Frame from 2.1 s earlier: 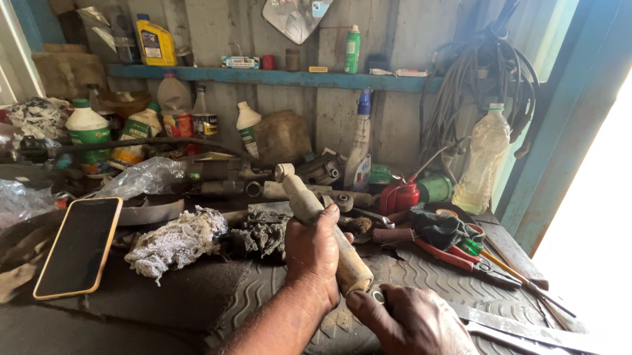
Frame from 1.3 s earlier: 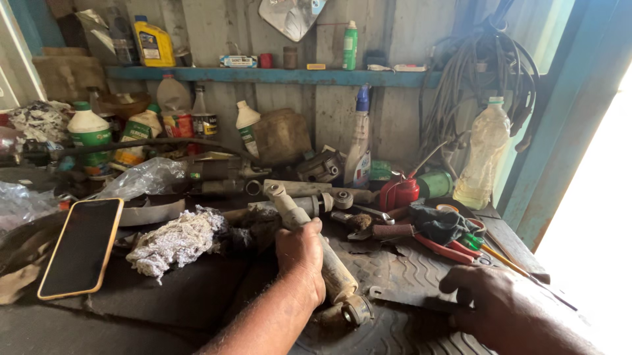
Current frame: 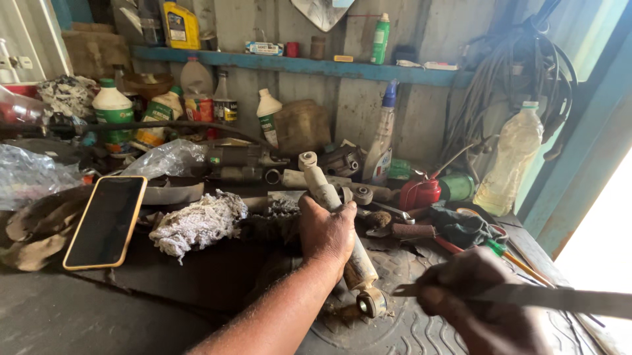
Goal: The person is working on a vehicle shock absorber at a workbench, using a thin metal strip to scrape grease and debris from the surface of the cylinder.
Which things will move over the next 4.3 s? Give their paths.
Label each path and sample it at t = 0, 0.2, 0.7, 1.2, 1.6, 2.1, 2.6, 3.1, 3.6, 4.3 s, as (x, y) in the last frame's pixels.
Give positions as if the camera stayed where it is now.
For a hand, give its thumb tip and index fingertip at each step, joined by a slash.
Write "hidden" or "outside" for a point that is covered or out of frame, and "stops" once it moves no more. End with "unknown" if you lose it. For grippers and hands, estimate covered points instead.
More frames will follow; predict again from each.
dirty beige shock absorber: (343, 237) (342, 234) (344, 235) (342, 243) (345, 246) (344, 250) (350, 250) stops
thin flat metal strip (saw blade): (541, 298) (523, 294) (519, 283) (520, 288) (526, 271) (520, 263) (519, 275) (518, 267) (417, 335) (415, 327)
left hand: (355, 202)/(328, 202) (355, 202)/(326, 201) (352, 204)/(326, 201) (347, 209)/(322, 211) (353, 212)/(328, 214) (356, 216)/(331, 216) (362, 220)/(334, 217) (365, 225)/(343, 216) (364, 224)/(340, 213) (364, 226)/(336, 216)
right hand: (433, 292)/(446, 281) (414, 296)/(432, 293) (408, 285)/(420, 287) (406, 285)/(417, 283) (412, 282)/(417, 277) (435, 266)/(434, 268) (405, 283)/(408, 277) (415, 276)/(421, 270) (396, 317)/(384, 302) (390, 314)/(381, 298)

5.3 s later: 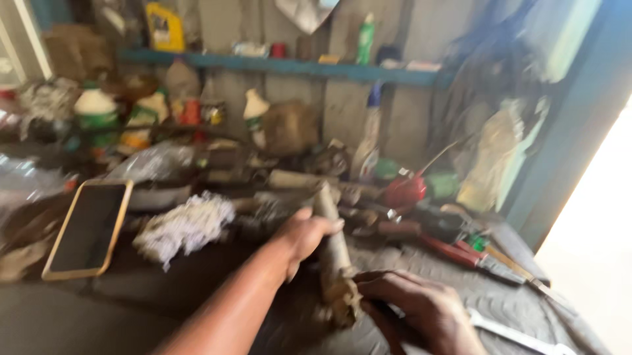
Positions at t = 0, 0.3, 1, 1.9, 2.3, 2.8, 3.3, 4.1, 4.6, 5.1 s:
dirty beige shock absorber: (334, 252) (331, 252) (335, 258) (335, 264) (330, 263) (331, 264) (331, 263) (333, 263) (336, 263) (340, 266)
thin flat metal strip (saw blade): (400, 323) (400, 327) (387, 327) (474, 258) (474, 236) (474, 275) (473, 320) (476, 324) (488, 329) (488, 331)
left hand: (342, 222)/(334, 218) (332, 221)/(334, 226) (350, 221)/(332, 226) (343, 236)/(326, 217) (336, 231)/(329, 213) (338, 230)/(331, 213) (335, 230)/(329, 214) (345, 229)/(333, 212) (349, 228)/(336, 210) (362, 237)/(343, 213)
right hand: (372, 314)/(364, 300) (369, 315)/(363, 300) (360, 308)/(354, 295) (454, 280)/(456, 261) (484, 236)/(463, 228) (423, 277)/(403, 252) (365, 288)/(348, 261) (364, 290)/(350, 260) (365, 284)/(352, 255) (371, 292)/(355, 269)

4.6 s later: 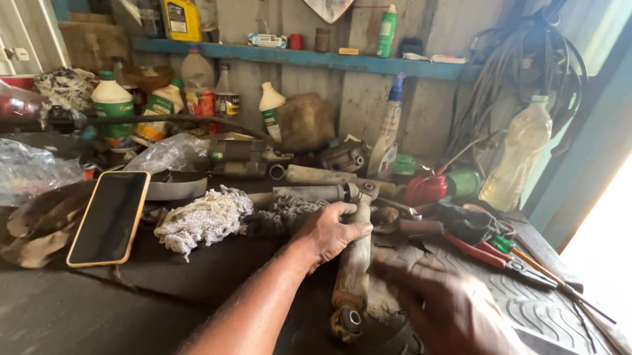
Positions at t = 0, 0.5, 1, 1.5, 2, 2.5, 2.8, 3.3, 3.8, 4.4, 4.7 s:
dirty beige shock absorber: (355, 262) (362, 266) (369, 270) (369, 269) (370, 271) (369, 268) (372, 269) (373, 268) (374, 274) (376, 293) (376, 293)
thin flat metal strip (saw blade): (528, 341) (528, 343) (473, 306) (506, 334) (512, 335) (507, 329) (507, 328) (511, 322) (519, 317) (591, 301) (583, 269)
left hand: (372, 227)/(356, 208) (387, 237)/(364, 211) (390, 241)/(371, 214) (390, 240)/(372, 216) (390, 241)/(373, 214) (385, 243)/(377, 219) (387, 246)/(377, 221) (394, 242)/(382, 215) (395, 248)/(378, 216) (427, 262)/(433, 245) (419, 234)/(415, 228)
right hand: (392, 287)/(378, 256) (397, 295)/(380, 270) (407, 281)/(404, 255) (410, 315)/(389, 289) (408, 318)/(388, 290) (404, 313)/(384, 288) (408, 315)/(390, 291) (408, 309)/(385, 286) (424, 289)/(417, 266) (456, 279)/(431, 249) (449, 258)/(438, 234)

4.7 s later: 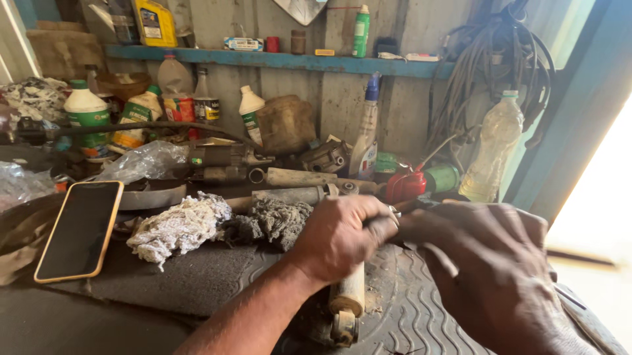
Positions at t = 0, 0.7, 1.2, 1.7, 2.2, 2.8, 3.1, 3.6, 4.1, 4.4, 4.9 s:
dirty beige shock absorber: (349, 280) (356, 268) (371, 262) (365, 263) stops
thin flat metal strip (saw blade): (548, 252) (497, 210) (486, 216) (475, 217) (478, 216) (475, 214) (469, 215) (467, 217) (466, 213) (465, 213) (474, 206)
left hand: (394, 227)/(391, 222) (382, 241)/(339, 227) (385, 224)/(380, 218) (374, 220)/(383, 213) (374, 220)/(385, 223) (371, 216)/(383, 221) (369, 216)/(382, 221) (367, 214)/(382, 224) (370, 218)/(379, 218) (374, 223)/(386, 216) (371, 218)/(384, 216)
right hand: (423, 249)/(412, 226) (415, 254)/(404, 229) (417, 247)/(404, 240) (400, 263)/(392, 257) (399, 261)/(394, 266) (396, 268)/(393, 264) (387, 275)/(384, 271) (388, 271)/(384, 266) (397, 264)/(392, 265) (393, 266)/(387, 264) (398, 267)/(389, 262)

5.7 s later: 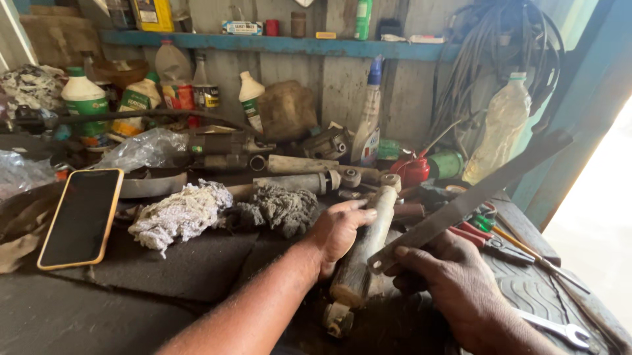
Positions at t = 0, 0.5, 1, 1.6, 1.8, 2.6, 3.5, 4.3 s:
dirty beige shock absorber: (367, 248) (368, 251) (370, 246) (369, 251) (373, 251) (372, 251) (360, 251) (352, 254)
thin flat metal strip (saw blade): (470, 200) (465, 198) (459, 194) (456, 190) (470, 197) (476, 200) (466, 200) (463, 195)
left hand: (372, 213)/(379, 206) (375, 215)/(383, 210) (380, 213)/(393, 210) (383, 214)/(392, 209) (387, 218)/(392, 210) (383, 217)/(379, 205) (367, 203)/(378, 219) (358, 200)/(371, 213)
right hand: (399, 251)/(393, 251) (394, 254)/(387, 258) (394, 253)/(384, 254) (393, 256)/(385, 234) (401, 253)/(393, 244) (417, 248)/(410, 249) (402, 242)/(392, 250) (394, 260)/(385, 260)

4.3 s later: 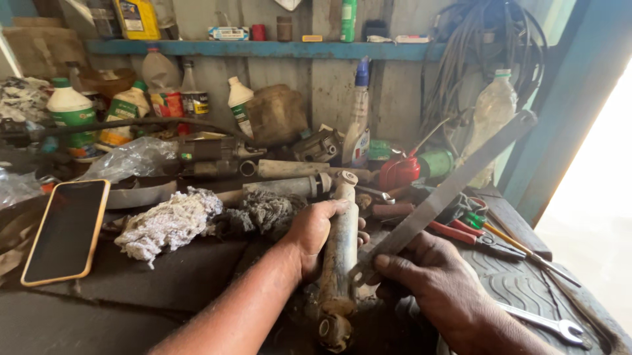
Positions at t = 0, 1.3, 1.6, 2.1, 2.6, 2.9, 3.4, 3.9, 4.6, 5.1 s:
dirty beige shock absorber: (341, 256) (351, 259) (349, 259) (354, 262) (356, 264) (356, 261) (355, 262) stops
thin flat metal strip (saw blade): (444, 193) (451, 180) (442, 184) (451, 180) (445, 178) (445, 177) (439, 174) (430, 179) (435, 178) (426, 187)
left hand: (345, 202)/(358, 214) (371, 215)/(359, 216) (372, 216)/(359, 220) (374, 219)/(360, 222) (371, 219)/(361, 221) (372, 218)/(361, 220) (374, 218)/(357, 218) (372, 219)/(359, 225) (368, 217)/(357, 224) (363, 216)/(350, 214)
right hand: (380, 261)/(372, 261) (381, 251)/(375, 233) (383, 248)/(375, 230) (385, 240)/(374, 222) (379, 249)/(377, 254) (379, 247)/(368, 233) (381, 249)/(371, 232) (382, 250)/(374, 244) (380, 254)/(372, 249) (382, 262)/(378, 261)

